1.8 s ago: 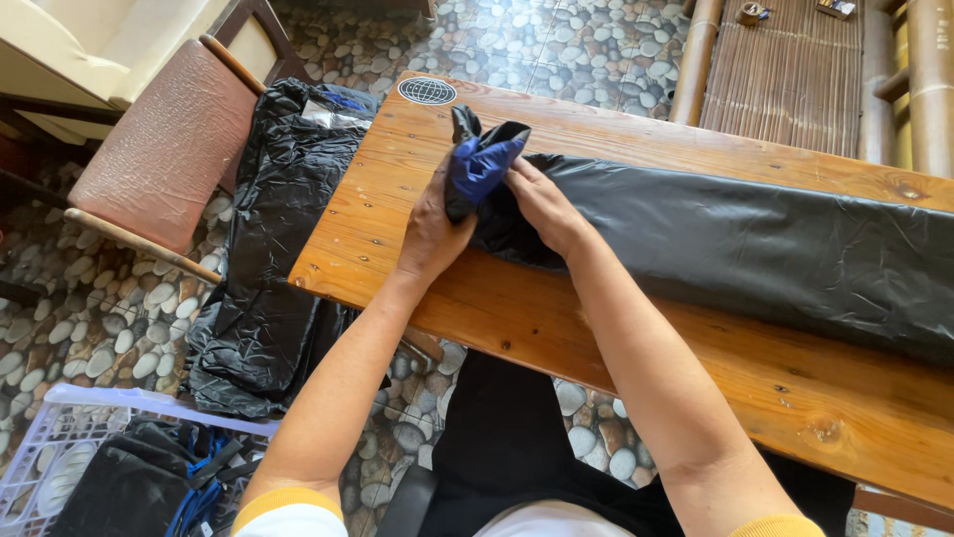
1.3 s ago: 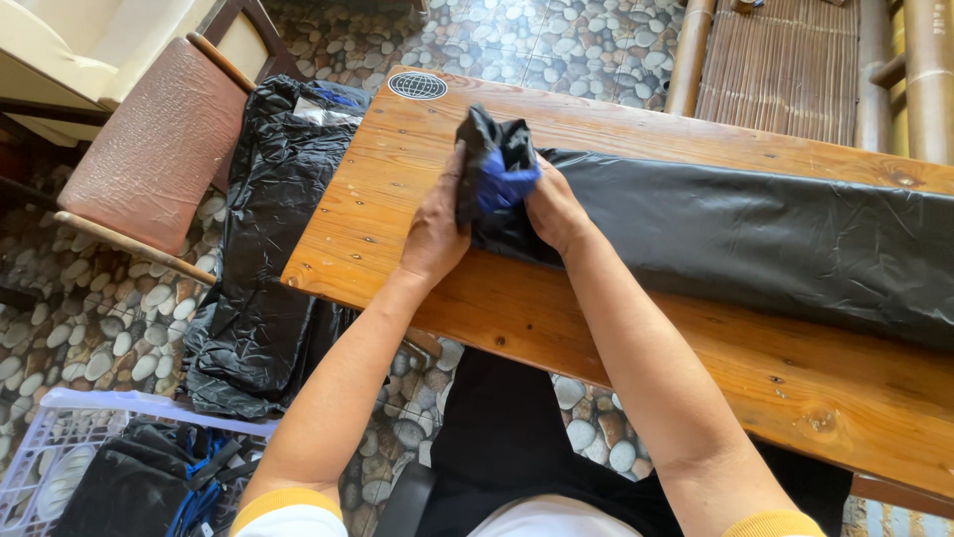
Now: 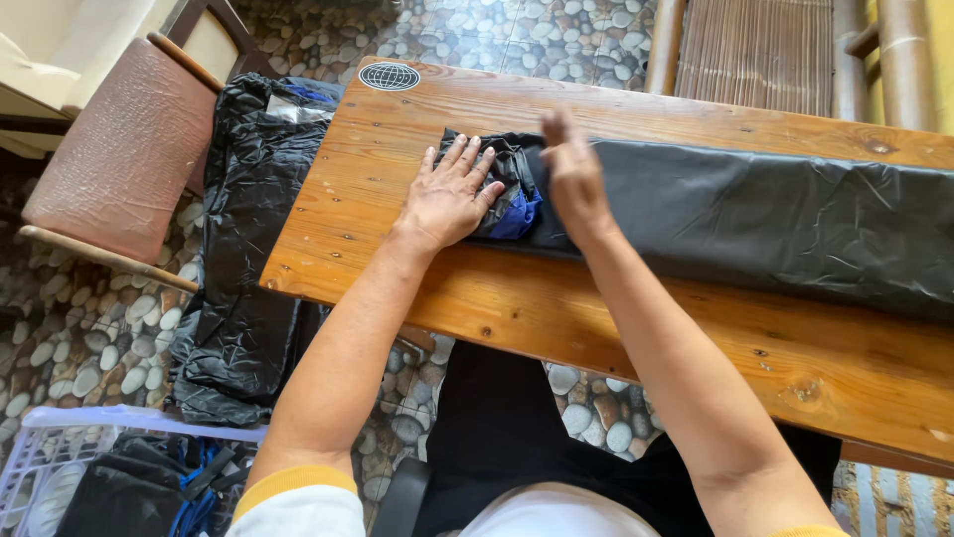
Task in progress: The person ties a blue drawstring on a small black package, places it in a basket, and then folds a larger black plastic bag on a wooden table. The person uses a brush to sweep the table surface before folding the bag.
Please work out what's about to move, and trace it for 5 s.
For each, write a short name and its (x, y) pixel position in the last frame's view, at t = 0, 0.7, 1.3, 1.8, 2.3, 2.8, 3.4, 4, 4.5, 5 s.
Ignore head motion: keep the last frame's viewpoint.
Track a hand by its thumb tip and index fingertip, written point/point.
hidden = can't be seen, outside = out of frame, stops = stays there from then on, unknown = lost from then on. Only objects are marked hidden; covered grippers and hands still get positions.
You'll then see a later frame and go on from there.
large black plastic bag with silver band: (715, 213) (720, 216) (725, 216) (736, 215) (743, 219) (769, 226) (790, 233) (800, 237) (811, 234) (814, 236)
left hand: (502, 186)/(491, 152) (474, 171)/(462, 137) (521, 192)/(477, 175) (507, 203)/(468, 190) (521, 199)/(486, 180) (542, 235)/(538, 166) (531, 239)/(560, 186) (533, 250)/(565, 196) (610, 183)/(600, 148) (610, 196)/(603, 160)
right hand: (544, 155)/(548, 116) (487, 161)/(497, 136) (532, 150)/(518, 130) (553, 148)/(554, 128) (536, 200)/(541, 181) (577, 157)/(564, 156) (611, 164)/(629, 125) (578, 187)/(598, 150) (655, 173)/(654, 136) (613, 179)/(614, 148)

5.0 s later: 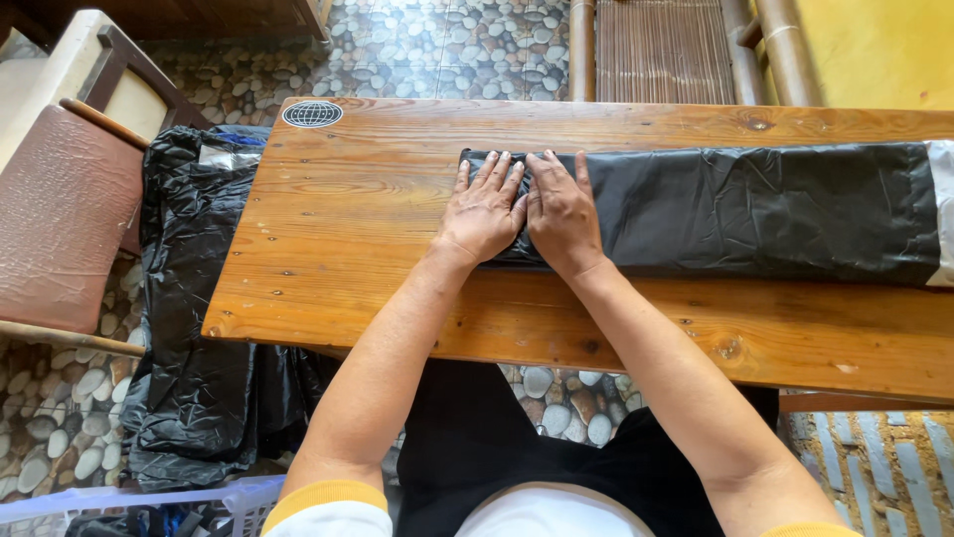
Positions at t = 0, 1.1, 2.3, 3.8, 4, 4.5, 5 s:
large black plastic bag with silver band: (708, 212) (731, 215) (734, 219) (725, 208) (728, 207) (726, 208) (743, 210)
left hand: (531, 201)/(521, 169) (547, 201)/(524, 169) (518, 182)/(489, 152) (544, 216)/(508, 198) (564, 218)/(527, 201) (565, 219)/(515, 207) (558, 236)/(497, 177)
right hand: (528, 184)/(524, 157) (584, 204)/(597, 168) (545, 241)/(542, 203) (555, 237)/(545, 204) (558, 237)/(546, 201) (570, 237)/(549, 200) (583, 228)/(564, 200)

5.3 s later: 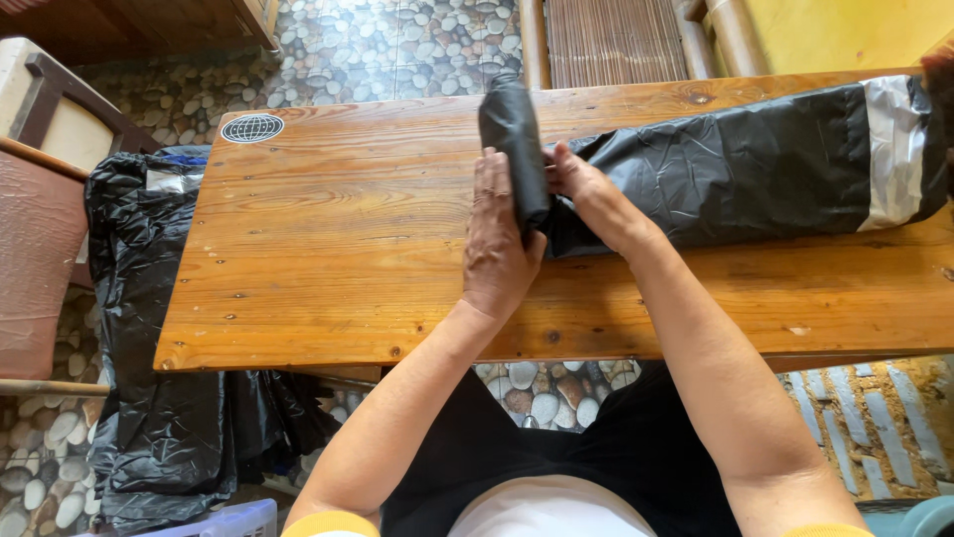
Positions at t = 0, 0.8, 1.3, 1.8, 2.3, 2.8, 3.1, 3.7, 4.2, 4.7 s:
large black plastic bag with silver band: (708, 175) (717, 171) (726, 175) (724, 175) (716, 182) (706, 188) (700, 192) (714, 181) (715, 175) (679, 187)
left hand: (532, 233)/(499, 162) (546, 258)/(543, 174) (567, 172)/(571, 142) (581, 186)/(572, 154) (574, 188)/(577, 151) (613, 185)/(587, 152) (607, 196)/(638, 150) (618, 195)/(640, 167) (611, 192)/(635, 165) (610, 192)/(632, 166)
right hand: (543, 143)/(516, 150) (576, 176)/(590, 118) (580, 187)/(578, 138) (574, 188)/(586, 150) (653, 175)/(665, 146) (727, 167)/(736, 143) (733, 171)/(744, 145) (871, 217)/(865, 242) (807, 179)/(829, 190) (814, 193)/(834, 179)

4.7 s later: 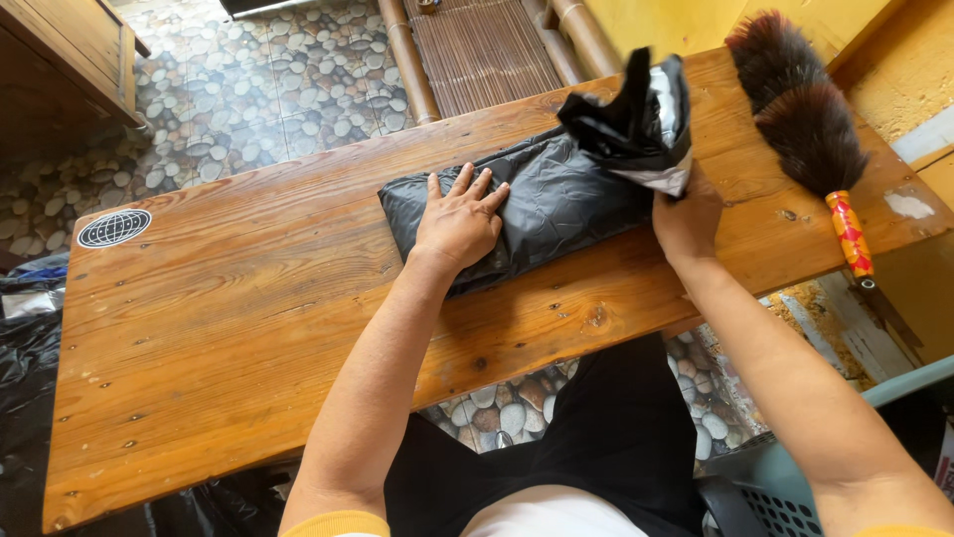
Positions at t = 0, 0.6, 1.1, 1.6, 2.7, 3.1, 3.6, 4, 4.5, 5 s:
large black plastic bag with silver band: (555, 197) (523, 209) (522, 201) (524, 199) (520, 201) (516, 197) (506, 197) (530, 199) (584, 182) (579, 184)
left hand: (493, 217)/(508, 187) (496, 220)/(515, 184) (504, 222)/(569, 194) (514, 220)/(565, 198) (515, 221)/(560, 195) (515, 222)/(556, 195) (516, 222)/(553, 195) (512, 217)/(542, 161) (515, 220)/(550, 183) (520, 214)/(551, 182)
right hand: (665, 178)/(677, 162) (611, 225)/(609, 183) (600, 241)/(573, 185) (590, 231)/(580, 170) (607, 193)/(640, 166) (591, 194)/(646, 147) (573, 196)/(620, 127) (631, 207)/(689, 134) (687, 160)/(707, 182) (667, 188)/(701, 236)

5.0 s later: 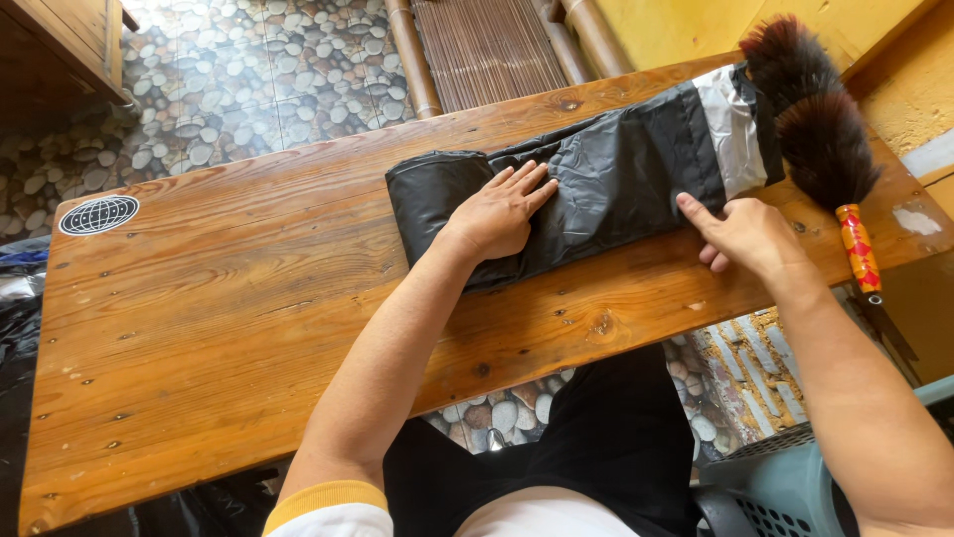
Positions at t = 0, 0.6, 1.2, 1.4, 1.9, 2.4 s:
large black plastic bag with silver band: (587, 186) (583, 178) (529, 195) (525, 198) (515, 204) (513, 199)
left hand: (525, 215)/(558, 182) (516, 218)/(555, 180) (522, 223)/(550, 185) (532, 221)/(543, 183) (544, 214)/(541, 141) (535, 219)/(571, 178)
right hand: (677, 194)/(709, 244) (640, 182)/(660, 184) (647, 200)/(629, 155) (643, 211)/(612, 178) (633, 237)/(613, 199) (611, 233)/(568, 210)

